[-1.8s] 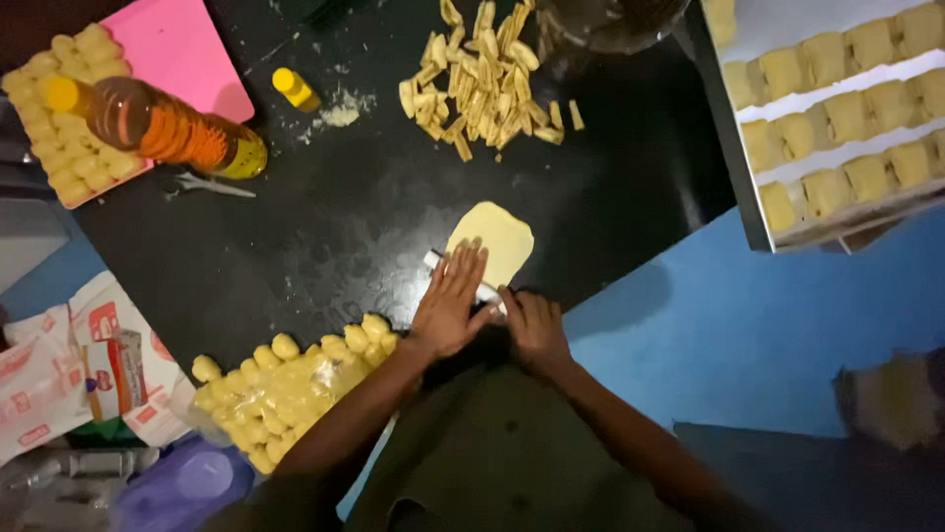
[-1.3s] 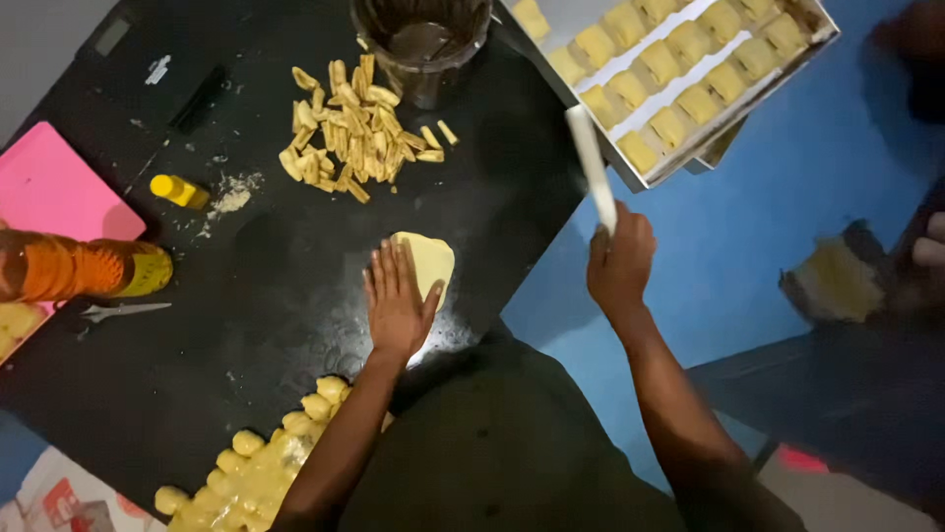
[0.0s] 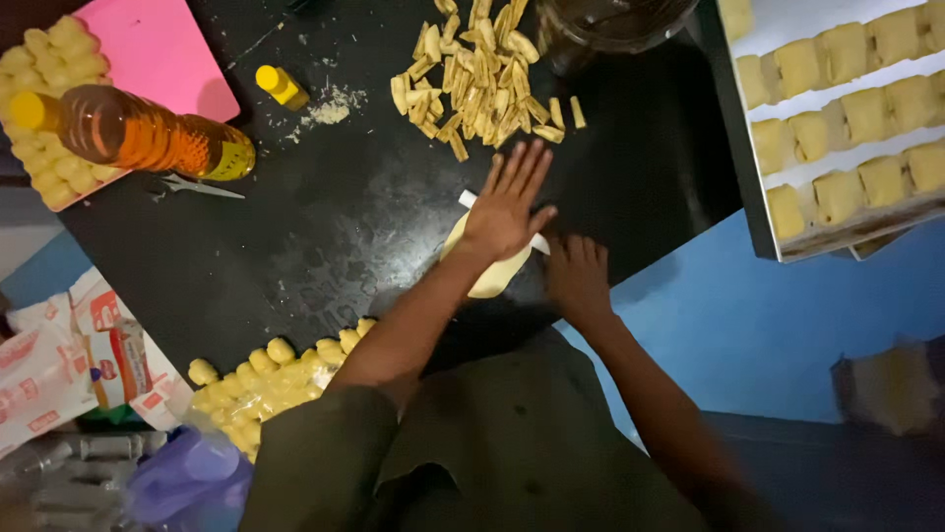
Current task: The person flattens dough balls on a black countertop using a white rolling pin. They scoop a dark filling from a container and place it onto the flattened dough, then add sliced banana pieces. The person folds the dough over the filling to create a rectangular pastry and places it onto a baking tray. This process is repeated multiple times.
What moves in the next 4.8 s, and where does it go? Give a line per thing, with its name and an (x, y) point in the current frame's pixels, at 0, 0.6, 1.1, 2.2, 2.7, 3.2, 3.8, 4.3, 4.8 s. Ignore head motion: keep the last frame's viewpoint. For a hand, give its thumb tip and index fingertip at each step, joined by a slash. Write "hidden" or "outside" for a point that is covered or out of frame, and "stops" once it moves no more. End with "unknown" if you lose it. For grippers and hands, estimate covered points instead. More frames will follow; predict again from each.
white rolling pin: (512, 226) (499, 258) (467, 250) (479, 250) (532, 248) (571, 190) stops
left hand: (555, 210)/(546, 154) (466, 320)/(458, 293) (387, 334)/(368, 313) (459, 293)/(445, 270) (447, 273)/(449, 258) (456, 273)/(450, 267) (440, 275)/(437, 269) (456, 235)/(456, 227) (447, 247)/(446, 239)
right hand: (545, 267)/(551, 238) (523, 240)/(505, 226) (424, 276)/(411, 228) (490, 252)/(461, 232) (531, 245)/(525, 239) (501, 238)/(489, 223) (463, 218)/(464, 220) (473, 208)/(475, 207) (530, 188)/(528, 176)

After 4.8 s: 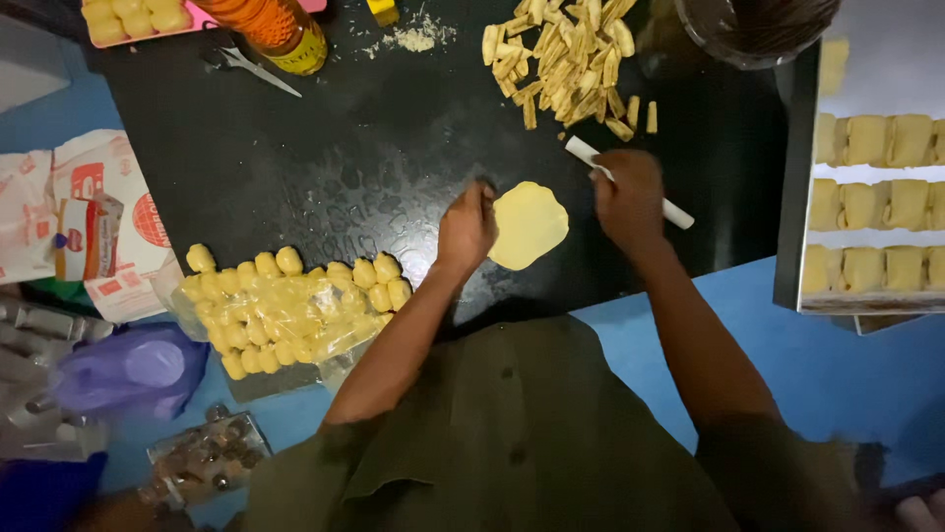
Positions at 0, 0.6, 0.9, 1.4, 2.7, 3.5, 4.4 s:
white rolling pin: (629, 182) (520, 220) (485, 195) (526, 215) (536, 208) (614, 163) (630, 159)
left hand: (490, 206)/(491, 198) (513, 252)/(479, 209) (455, 174)/(412, 140) (510, 224)/(481, 183) (515, 227)/(487, 178) (558, 209)/(526, 168) (645, 48)/(638, 17)
right hand: (591, 171)/(592, 160) (531, 218)/(527, 184) (501, 185)/(503, 143) (548, 208)/(534, 181) (571, 214)/(572, 195) (651, 187)/(653, 152) outside

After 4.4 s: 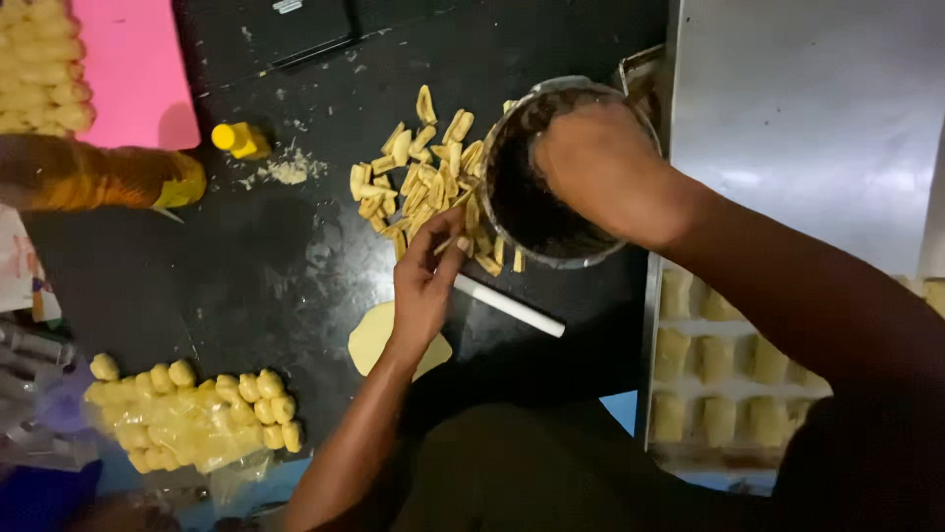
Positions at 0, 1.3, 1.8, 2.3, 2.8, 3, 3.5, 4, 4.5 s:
metal spoon: hidden (562, 233) (494, 302) (420, 348) (445, 351) (439, 363) (436, 369) hidden hidden
left hand: (462, 244)/(458, 211) (493, 238)/(487, 209) (349, 378)/(350, 358) (307, 433)/(311, 415) (304, 425)/(308, 408) (306, 418)/(310, 401) (303, 417)/(307, 400) (303, 420)/(308, 401) (313, 404)/(317, 388)
right hand: (545, 159)/(571, 173) (570, 239)/(569, 230) (505, 318)/(503, 303) (431, 355)/(421, 348) (452, 362)/(437, 354) (439, 370)/(433, 367) (438, 385)/(429, 376) (571, 305)/(568, 295) (597, 228)/(580, 203)

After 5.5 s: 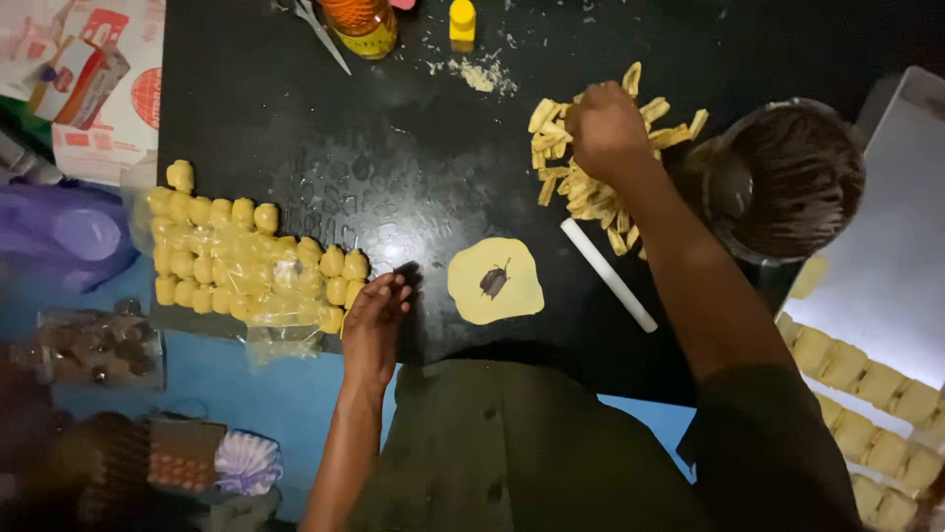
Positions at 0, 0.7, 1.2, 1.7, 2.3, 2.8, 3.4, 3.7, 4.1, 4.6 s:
banana slice: (542, 114) (563, 96) (497, 277) (489, 282) (494, 280) (494, 280) (495, 284) hidden hidden hidden
left hand: (387, 290)/(391, 277) (375, 288)/(379, 276) (403, 298)/(408, 283) (425, 292)/(427, 277) (463, 250)/(465, 241) (469, 265)/(467, 256) (477, 292)/(475, 288) (480, 305)/(477, 297) (466, 304)/(465, 293) (473, 300)/(465, 294)
right hand: (580, 130)/(571, 126) (570, 111)/(575, 103) (498, 280)/(495, 272) (495, 276)/(497, 273) (495, 244)/(501, 244) (505, 260)/(505, 256) (518, 284)/(511, 279) (520, 294)/(508, 286) (532, 282)/(523, 274) (527, 283)/(527, 280)

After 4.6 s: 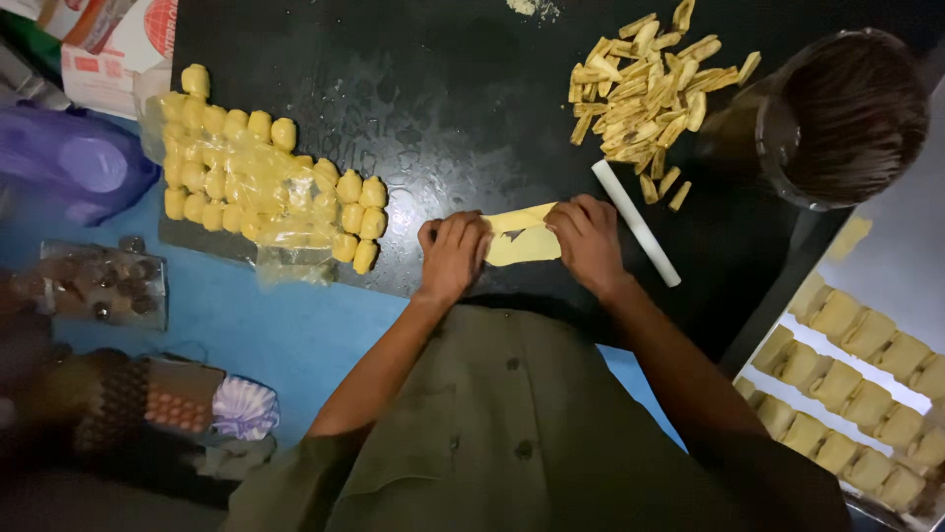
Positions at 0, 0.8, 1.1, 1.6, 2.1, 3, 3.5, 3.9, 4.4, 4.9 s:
left hand: (490, 237)/(482, 231) (488, 250)/(484, 235) (496, 266)/(496, 250) (507, 251)/(498, 249) (493, 231)/(488, 228) (505, 275)/(480, 218) (474, 233)/(469, 226) (499, 222)/(498, 223) (494, 231)/(502, 214) (501, 227)/(496, 209)
right hand: (548, 223)/(548, 221) (555, 237)/(549, 224) (554, 256)/(550, 245) (550, 237)/(547, 240) (538, 218)/(541, 215) (530, 265)/(554, 208) (556, 216)/(558, 212) (546, 220)/(549, 219) (520, 230)/(516, 225) (531, 215)/(536, 203)

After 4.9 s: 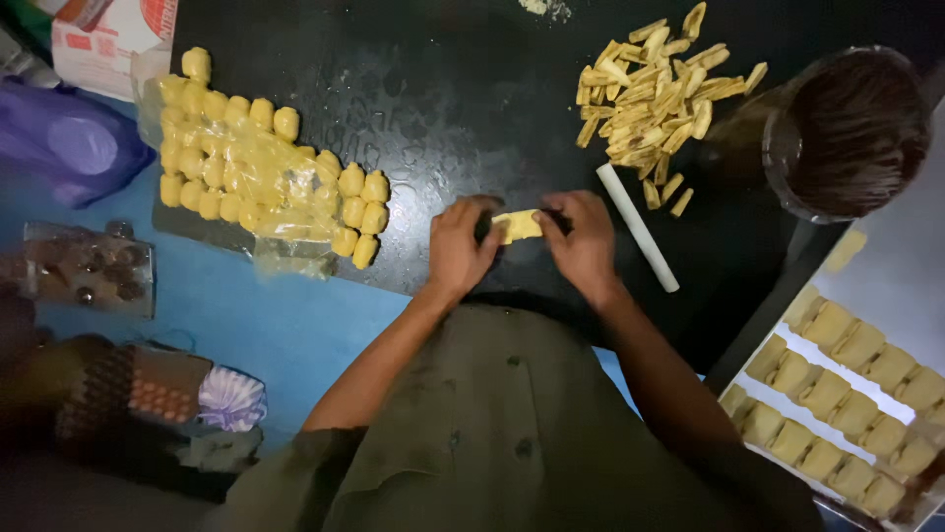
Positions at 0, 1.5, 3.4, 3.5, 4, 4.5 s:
yellow pastry dough piece: (517, 225) (686, 260) hidden (843, 265) (863, 266) (863, 266)
yellow dough ball: (196, 64) (196, 64) (196, 64) (196, 64) (209, 47) (500, 207)
left hand: (507, 229)/(503, 211) (701, 247)/(698, 205) (252, 138)/(256, 127) (188, 87)/(192, 76) (207, 54)/(172, 22) (499, 219)/(500, 197)
right hand: (536, 218)/(543, 206) (703, 266)/(713, 241) unknown

